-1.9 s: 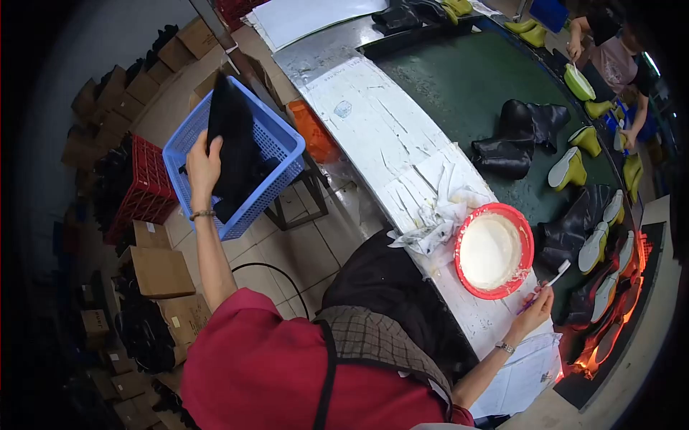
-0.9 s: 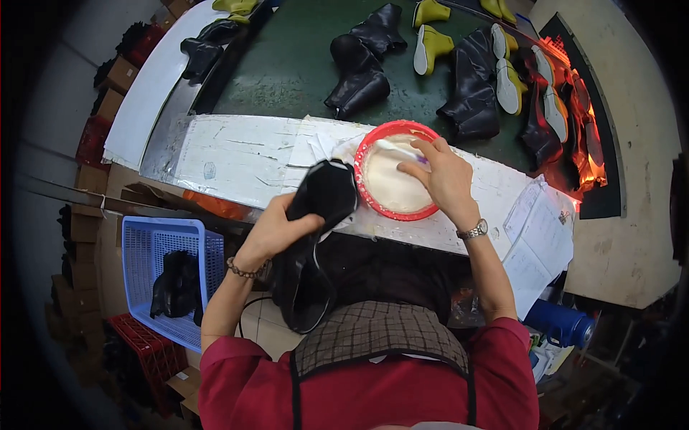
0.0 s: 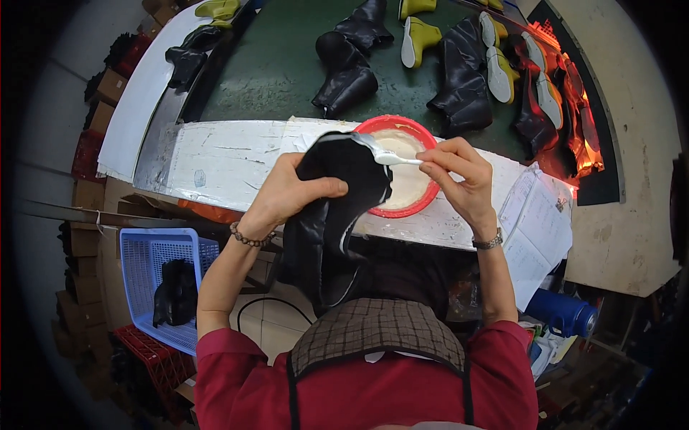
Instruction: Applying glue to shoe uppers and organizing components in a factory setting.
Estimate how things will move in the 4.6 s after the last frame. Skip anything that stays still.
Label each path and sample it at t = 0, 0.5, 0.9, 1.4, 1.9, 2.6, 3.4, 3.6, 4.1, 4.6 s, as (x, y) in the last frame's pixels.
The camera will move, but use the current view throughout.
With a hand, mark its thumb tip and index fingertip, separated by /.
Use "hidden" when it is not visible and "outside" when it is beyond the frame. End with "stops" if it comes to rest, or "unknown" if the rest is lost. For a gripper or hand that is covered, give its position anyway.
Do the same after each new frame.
white and purple toothbrush: (415, 161) (402, 146) (391, 133) (395, 127) (409, 167) (427, 119) (409, 154) (390, 184) (408, 155) (399, 141)
black leather boot upper: (332, 215) (323, 194) (333, 118) (366, 99) (313, 131) (345, 165) (323, 107) (313, 99) (288, 123) (296, 172)
left hand: (345, 189)/(343, 179) (330, 164)/(327, 156) (324, 77)/(321, 71) (358, 162)/(333, 99) (291, 187)/(287, 139) (312, 213)/(307, 175) (312, 155)/(282, 115) (307, 142)/(273, 106) (259, 167)/(254, 152) (255, 207)/(254, 200)
right hand: (425, 166)/(425, 156) (414, 151)/(410, 142) (363, 166)/(368, 134) (376, 142)/(372, 145) (415, 170)/(415, 170) (438, 127)/(438, 114) (422, 163)/(423, 146) (408, 190)/(406, 175) (416, 158)/(416, 156) (414, 150)/(412, 137)

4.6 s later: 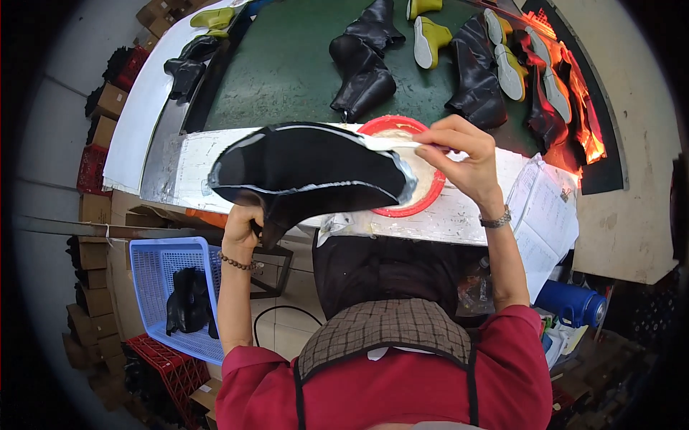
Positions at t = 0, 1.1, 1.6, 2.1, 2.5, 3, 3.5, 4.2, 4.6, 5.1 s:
white and purple toothbrush: (409, 144) (373, 140) (468, 132) (481, 149) (478, 137) (475, 135) (477, 134) (476, 135) stops
black leather boot upper: (307, 177) (380, 218) (278, 117) (301, 39) stops
black leather boot upper: hidden hidden hidden hidden hidden hidden hidden (212, 301) (201, 299) (246, 195)
black leather boot upper: hidden hidden hidden hidden (203, 303) (203, 303) (196, 301) (178, 288) stops
black leather boot upper: (185, 301) (185, 301) (185, 301) (185, 301) (185, 301) (170, 292) (169, 285) hidden hidden hidden
left hand: (267, 214)/(266, 207) (320, 235)/(332, 226) (266, 167)/(280, 152) (305, 63)/(301, 55) (220, 171)/(215, 154) (176, 309)/(166, 311) (199, 300)/(189, 308) (220, 299)/(200, 287) (189, 309)/(192, 298) (208, 226)/(218, 217)
right hand: (424, 152)/(422, 139) (389, 139)/(384, 129) (466, 142)/(461, 143) (476, 154)/(470, 155) (471, 145)/(467, 145) (470, 146)/(466, 143) (471, 146)/(468, 140) (468, 146)/(465, 141) (466, 145)/(463, 142) (466, 147)/(461, 146)

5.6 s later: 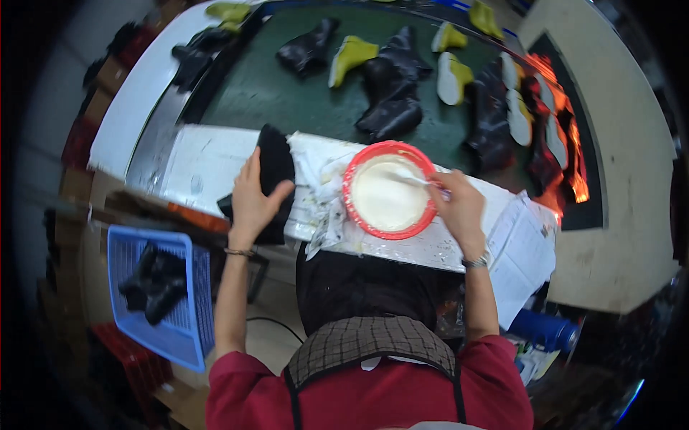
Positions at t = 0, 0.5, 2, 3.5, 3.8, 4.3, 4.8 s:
white and purple toothbrush: (424, 183) (416, 166) (452, 200) stops
black leather boot upper: (308, 49) (308, 49) (308, 49) (320, 53) (328, 40) (512, 48) hidden
black leather boot upper: (189, 64) (189, 64) (189, 64) (210, 135) (218, 122) (206, 127) (263, 91)
left hand: (286, 184)/(258, 148) (300, 177)/(263, 135) (291, 159)/(272, 127) (220, 130)/(221, 127) (222, 120)/(227, 117) (212, 128)/(213, 128) (273, 97)/(271, 87)
right hand: (433, 187)/(434, 178) (417, 193)/(419, 193) (538, 116)/(544, 113) (318, 65)/(334, 48) (332, 43)/(340, 37) (537, 56)/(542, 50) (548, 110)/(557, 104)

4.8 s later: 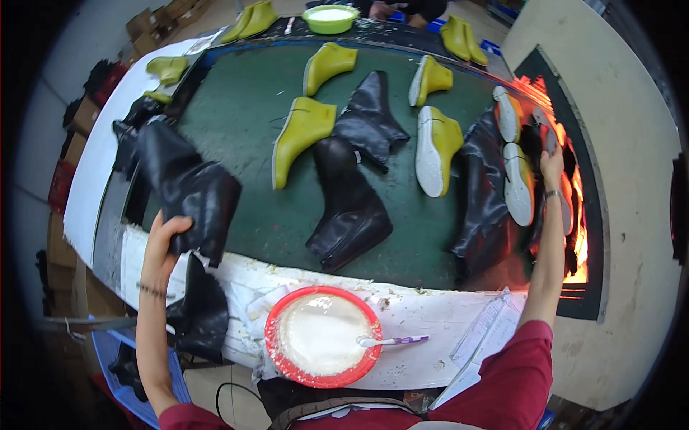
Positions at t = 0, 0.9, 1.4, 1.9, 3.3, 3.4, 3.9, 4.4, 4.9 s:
white and purple toothbrush: (392, 341) (392, 341) (392, 341) (392, 341) (392, 341) (392, 341) (396, 320) (382, 359) (341, 374)
black leather boot upper: (192, 188) (239, 179) stops
black leather boot upper: (127, 369) (127, 369) (127, 369) (141, 360) (294, 423) (291, 424) (246, 394) (264, 408) (249, 411)
left hand: (185, 221)/(186, 200) (174, 272)/(167, 240) (146, 317)/(127, 306) (143, 362)/(157, 369) (266, 423)/(278, 370) outside/(286, 370) (240, 376)/(247, 362) (276, 390)/(275, 375) (248, 374)/(251, 366)
right hand: (546, 151)/(557, 141) (453, 328)/(445, 339) (461, 338)/(459, 332) (429, 324)/(425, 323) (309, 376)/(325, 370) (309, 375)/(326, 368) (398, 337)/(400, 326) (393, 365)/(393, 355) (353, 380)/(350, 377)

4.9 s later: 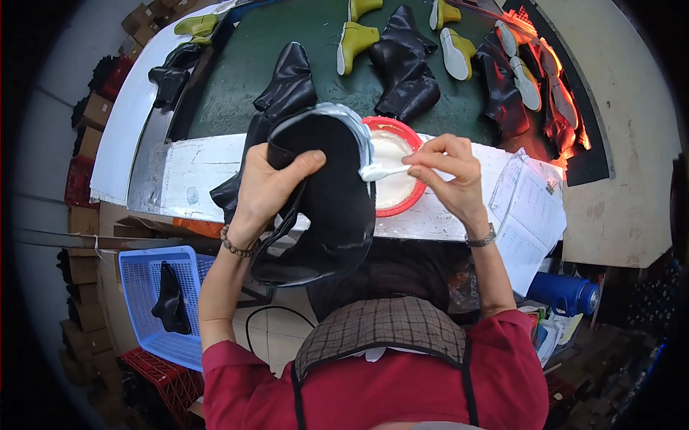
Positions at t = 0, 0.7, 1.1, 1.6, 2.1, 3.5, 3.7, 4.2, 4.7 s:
white and purple toothbrush: (401, 169) (326, 163) (339, 163) (417, 162) (418, 118) (381, 136) (412, 152) (373, 133) (406, 146)
black leather boot upper: (321, 196) (316, 97) (301, 113) (308, 137) (349, 156) (297, 185) (295, 184) (335, 201) (328, 198)
left hand: (320, 160)/(320, 161) (311, 148)/(279, 91) (309, 174)/(274, 123) (300, 188)/(275, 142) (328, 208)/(317, 156) (243, 227)/(249, 215) (241, 218)/(247, 197) (276, 235)/(276, 234) (265, 228)/(267, 223)
right hand: (413, 171)/(410, 160) (328, 179)/(341, 174) (344, 181)/(345, 155) (425, 164)/(428, 162) (435, 128)/(435, 115) (406, 141)/(403, 129) (423, 154)/(422, 144) (391, 134)/(385, 124) (418, 150)/(415, 138)

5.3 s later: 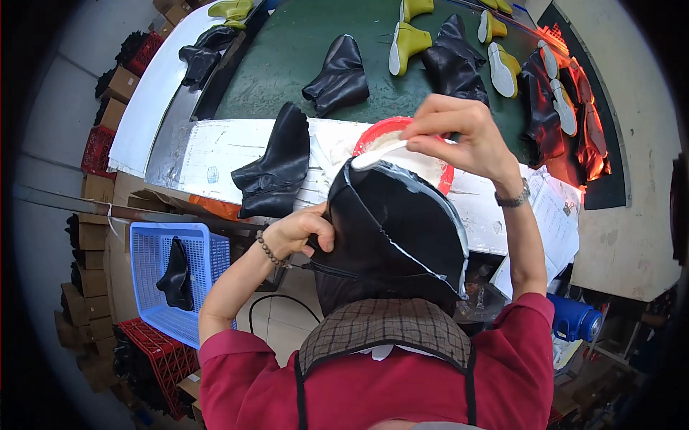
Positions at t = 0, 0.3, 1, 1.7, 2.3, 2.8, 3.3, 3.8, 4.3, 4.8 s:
white and purple toothbrush: (394, 146) (407, 142) (489, 142) (486, 149) (487, 142) (409, 174) (448, 168) (462, 170) (470, 186) (444, 173)
black leather boot upper: (274, 167) (274, 167) (274, 167) (274, 167) (274, 167) (281, 173) (320, 208) (394, 241) (376, 227) (367, 209)
black leather boot upper: (393, 231) (383, 219) (331, 82) (375, 22) stops
left hand: (325, 243)/(338, 236) (309, 244)/(327, 232) (303, 120)/(326, 112) (352, 29)/(336, 25) (291, 78)/(279, 49) (264, 159)/(264, 160) (334, 202)/(371, 226) (397, 219)/(422, 228) (374, 214)/(371, 197) (357, 177)/(352, 167)
right hand: (418, 142)/(413, 132) (424, 146)/(422, 132) (491, 141)/(485, 137) (485, 156)/(481, 154) (488, 147)/(483, 141) (414, 176)/(420, 177) (459, 173)/(460, 167) (448, 203)/(454, 174) (475, 192)/(475, 186) (451, 182)/(452, 170)

